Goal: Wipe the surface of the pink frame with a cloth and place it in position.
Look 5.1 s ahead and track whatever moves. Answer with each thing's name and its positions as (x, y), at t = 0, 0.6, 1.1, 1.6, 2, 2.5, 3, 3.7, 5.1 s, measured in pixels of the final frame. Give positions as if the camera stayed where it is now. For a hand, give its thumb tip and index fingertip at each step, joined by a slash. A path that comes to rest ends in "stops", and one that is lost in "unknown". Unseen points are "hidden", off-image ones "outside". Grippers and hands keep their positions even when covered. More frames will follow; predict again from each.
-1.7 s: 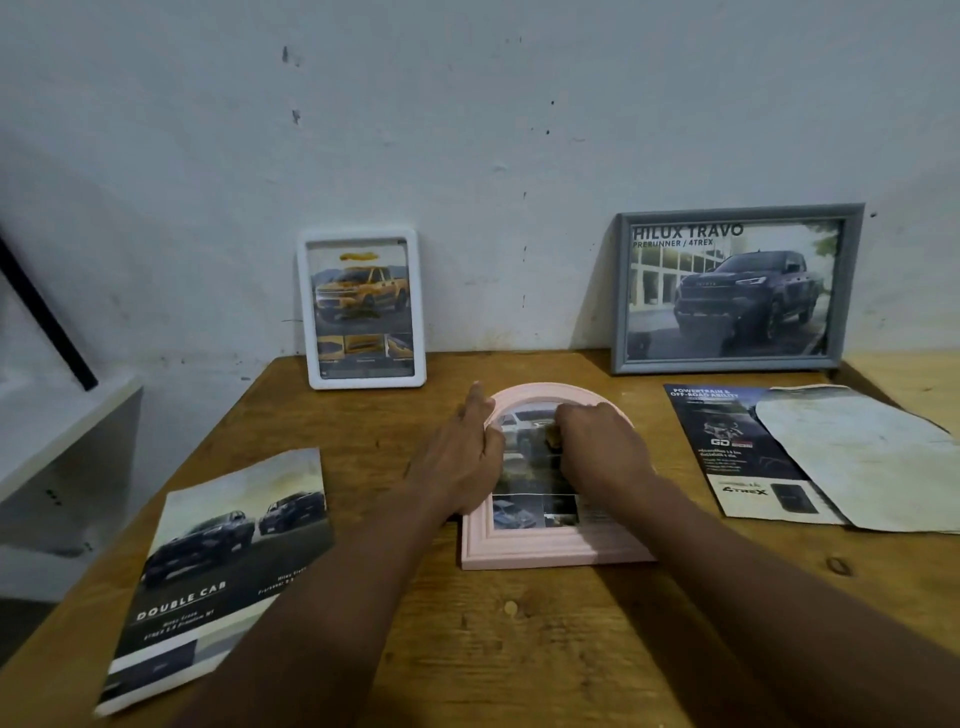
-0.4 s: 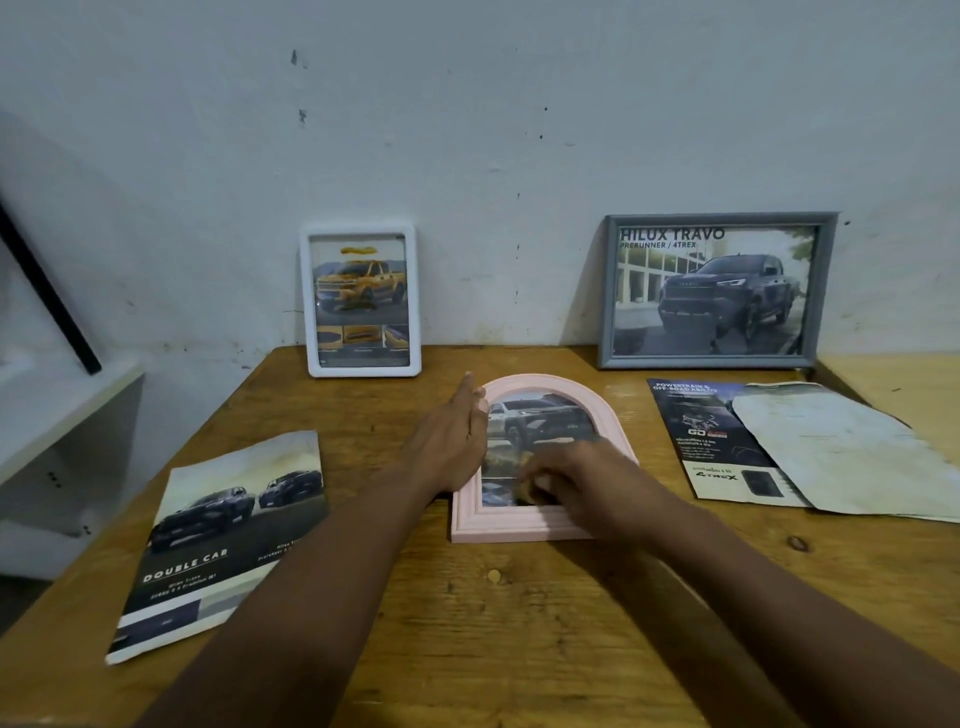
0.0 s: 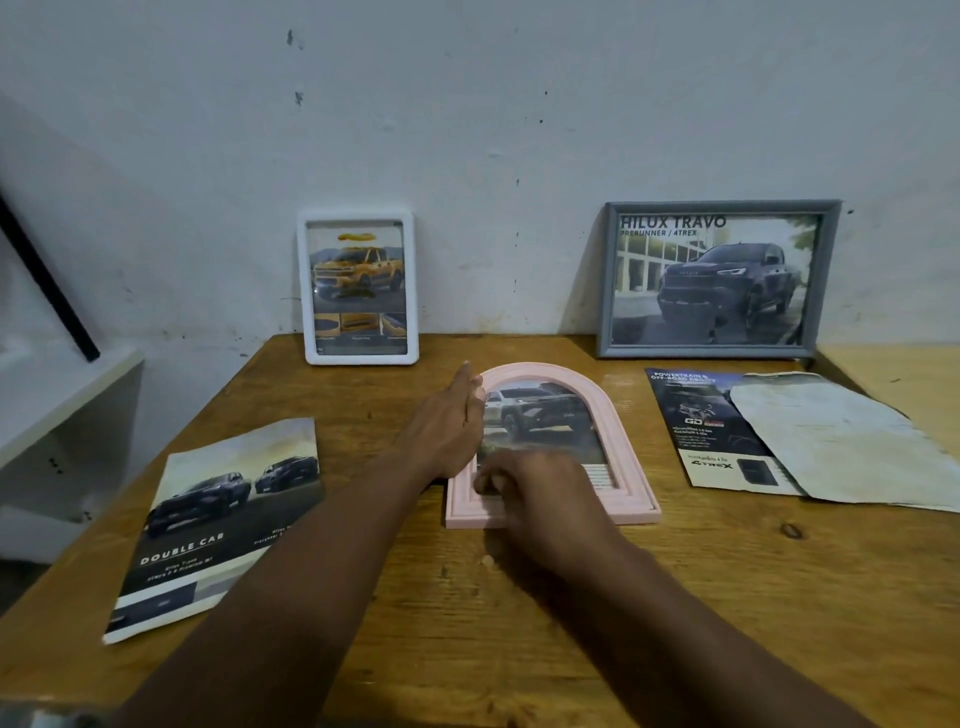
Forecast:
brown cloth: (487, 480) (656, 414) (583, 332) (563, 392) (587, 431) (573, 521) (513, 548) hidden (554, 379)
left hand: (481, 390)/(471, 358) (509, 403)/(494, 363) (534, 436)/(530, 402) (536, 435)/(530, 401) (528, 436)/(528, 404) (512, 430)/(525, 418) (483, 402)/(495, 384) (479, 523)/(489, 466) (520, 366)/(515, 335)
right hand: (495, 486)/(475, 470) (674, 392)/(651, 394) (591, 348)/(574, 333) (571, 403)/(564, 372) (588, 440)/(591, 404) (577, 539)/(586, 495) (541, 474)/(520, 435) (575, 438)/(588, 407) (573, 407)/(586, 371)

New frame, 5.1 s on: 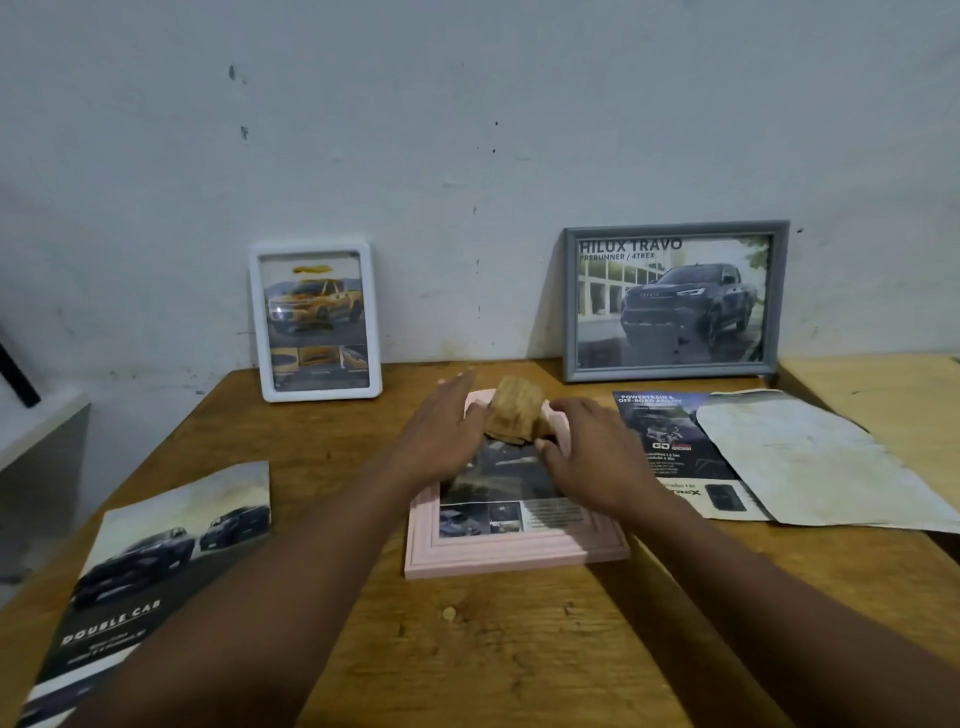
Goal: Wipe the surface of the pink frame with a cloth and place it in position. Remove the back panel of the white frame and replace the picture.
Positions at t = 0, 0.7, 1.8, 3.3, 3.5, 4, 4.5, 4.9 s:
pink arched picture frame: (513, 480) (513, 480) (490, 407) (475, 306) stops
brown cloth: (516, 410) (617, 454) (689, 555) stops
white picture frame: (315, 321) (315, 321) (315, 321) (315, 321) (315, 321) (311, 321) (295, 336) (429, 404)
yellow truck picture with safety page on reverse: (315, 321) (315, 321) (315, 321) (315, 321) (315, 321) (314, 323) (305, 339) (437, 398)
left hand: (481, 397)/(477, 365) (470, 443)/(435, 405) (472, 437)/(419, 370) (406, 328)/(366, 274) (328, 334)/(279, 289) (294, 334)/(254, 306) (264, 340)/(230, 318) (373, 382)/(375, 381)
right hand: (537, 438)/(550, 399) (626, 435)/(614, 423) (558, 413)/(579, 378) (478, 331)/(481, 299) (399, 348)/(402, 314) (345, 354)/(345, 331) (361, 360)/(352, 329) (499, 378)/(493, 358)

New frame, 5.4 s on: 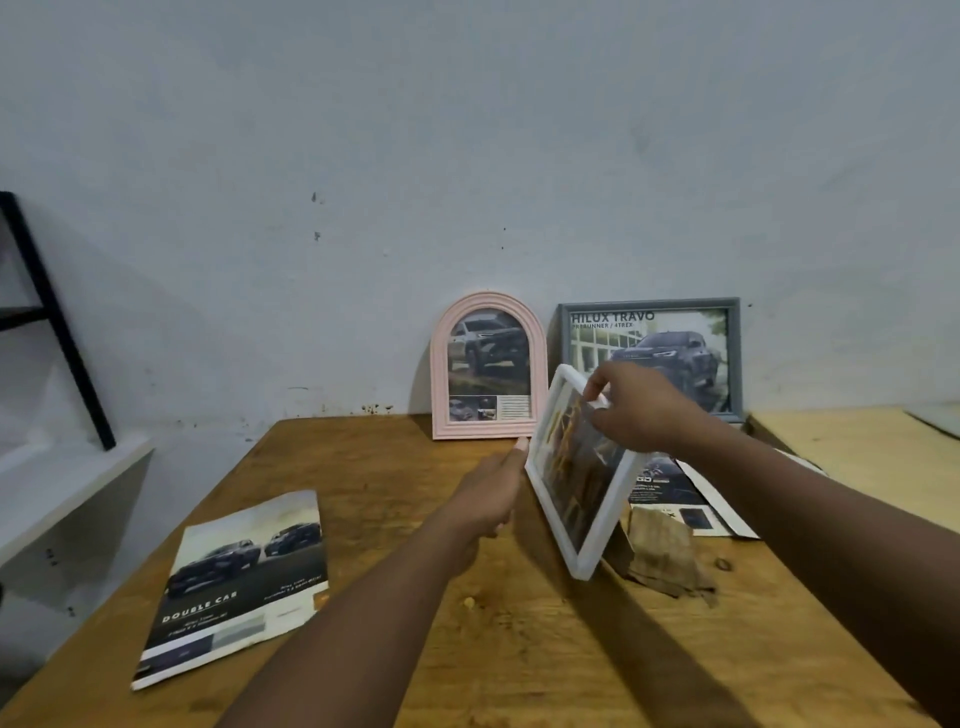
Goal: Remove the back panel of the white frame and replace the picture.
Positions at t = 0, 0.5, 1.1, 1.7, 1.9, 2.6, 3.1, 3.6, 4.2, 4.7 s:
white picture frame: (582, 468) (492, 501) stops
brown back panel with stand: hidden (500, 498) (526, 530) (526, 530) (528, 524) (516, 510) (510, 483) (612, 398) (611, 467) (513, 486)
yellow truck picture with safety page on reverse: (579, 468) hidden hidden hidden hidden hidden hidden (484, 502) stops
left hand: (518, 436)/(530, 468) (452, 398)/(456, 398) (483, 481)/(465, 454) (503, 491)/(475, 459) (506, 489)/(478, 457) (489, 480)/(458, 445) (486, 460)/(454, 418) (591, 402)/(555, 347) (573, 469)/(547, 440) (483, 478)/(456, 446)
right hand: (589, 413)/(584, 396) (492, 431)/(501, 426) (525, 487)/(544, 463) (501, 467)/(545, 447) (505, 446)/(543, 437) (532, 457)/(557, 435) (528, 476)/(548, 445) (628, 395)/(648, 369) (628, 454)/(644, 437) (530, 469)/(548, 452)

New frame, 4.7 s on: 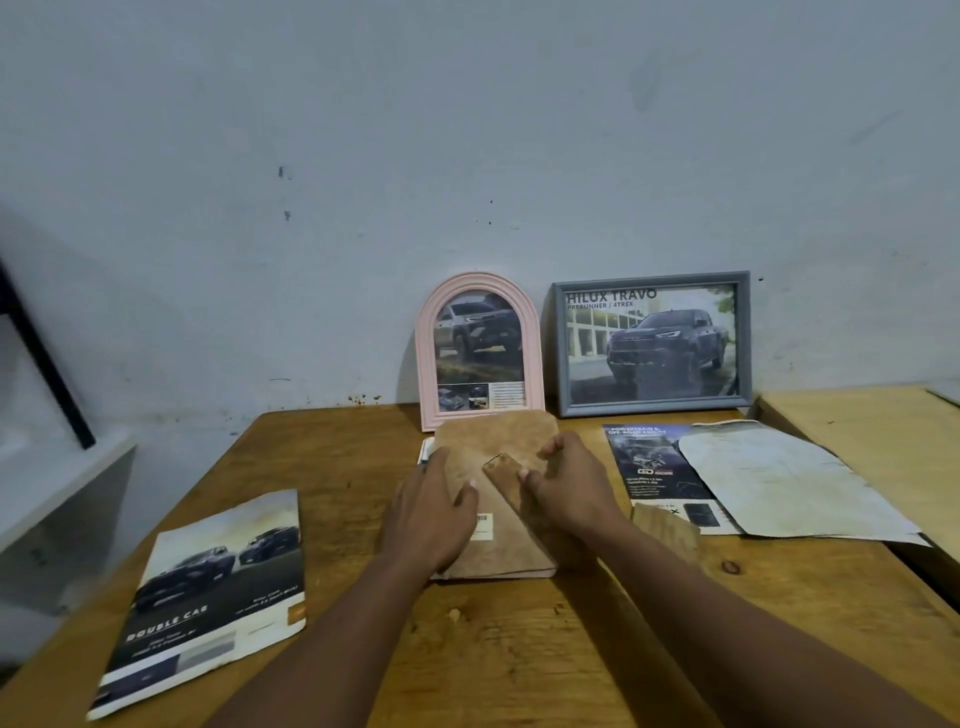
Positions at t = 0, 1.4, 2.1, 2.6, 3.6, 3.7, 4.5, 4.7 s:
brown back panel with stand: (499, 492) (634, 483) (643, 484) stops
yellow truck picture with safety page on reverse: (472, 504) (472, 504) (472, 504) (476, 501) (666, 447) (745, 457) (771, 485) (791, 478)
left hand: (472, 477)/(444, 442) (603, 488)/(581, 472) (372, 507)/(355, 473) (449, 516)/(437, 478) (624, 462)/(610, 408) (692, 471)/(679, 417) (712, 467)/(697, 447) (552, 458)/(544, 429)
right hand: (523, 466)/(541, 447) (649, 466)/(666, 459) (403, 499)/(417, 469) (462, 492)/(504, 458) (693, 399)/(691, 371) (762, 406)/(760, 378) (726, 444)/(729, 413) (570, 433)/(572, 403)

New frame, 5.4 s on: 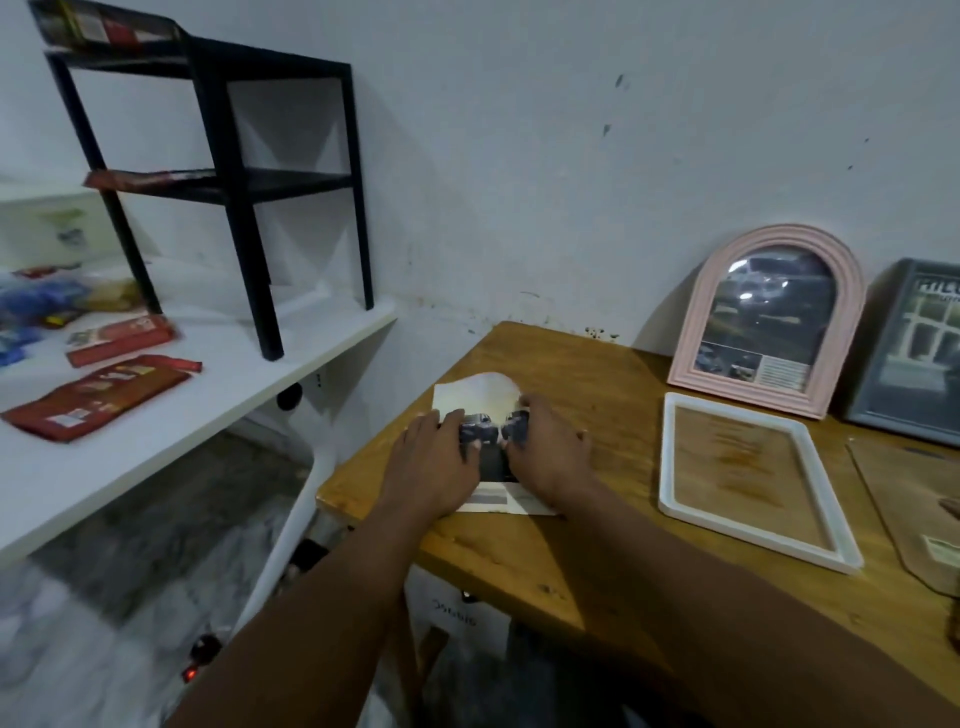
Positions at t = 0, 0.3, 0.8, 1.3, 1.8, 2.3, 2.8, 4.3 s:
brown back panel with stand: (918, 510) (918, 510) (918, 510) (918, 510) (918, 510) (952, 520) (831, 465) (760, 480)
Double Cab car picture: (489, 446) (551, 423) (754, 477) (747, 480) (764, 481) (764, 481) (764, 481) hidden
left hand: (475, 440)/(458, 410) (544, 426)/(530, 387) (715, 468)/(704, 425) (706, 472)/(697, 451) (728, 468)/(714, 437) (757, 479)/(738, 451) (758, 448)/(729, 414) (720, 469)/(715, 431)
right hand: (509, 438)/(521, 396) (577, 406)/(573, 366) (799, 471)/(804, 437) (775, 472)/(761, 455) (921, 501)/(944, 472) outside (852, 465)/(852, 442) (860, 521)/(882, 529)

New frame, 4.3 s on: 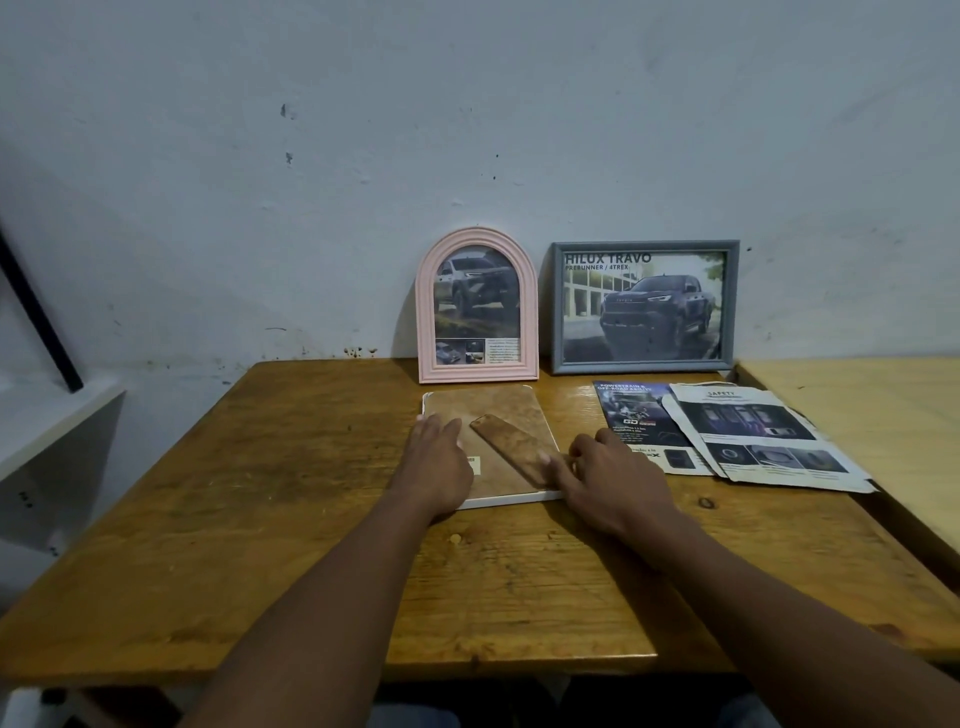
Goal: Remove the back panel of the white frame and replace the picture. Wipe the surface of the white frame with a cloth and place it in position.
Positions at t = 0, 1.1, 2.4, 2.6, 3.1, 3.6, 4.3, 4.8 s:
white picture frame: (492, 449) (492, 449) (492, 449) (506, 436) (458, 389) (464, 423) (476, 438) (476, 438)
left hand: (459, 446)/(453, 413) (480, 432)/(471, 405) (475, 424)/(468, 409) (494, 401)/(482, 404) (463, 305)/(459, 351) (415, 419)/(428, 427) (450, 443)/(436, 410) (518, 474)/(503, 429)
right hand: (545, 453)/(571, 451) (506, 427)/(511, 418) (522, 414)/(535, 400) (548, 383)/(547, 373) (484, 314)/(493, 286) (503, 417)/(514, 398) (540, 442)/(548, 416) (603, 498)/(599, 460)

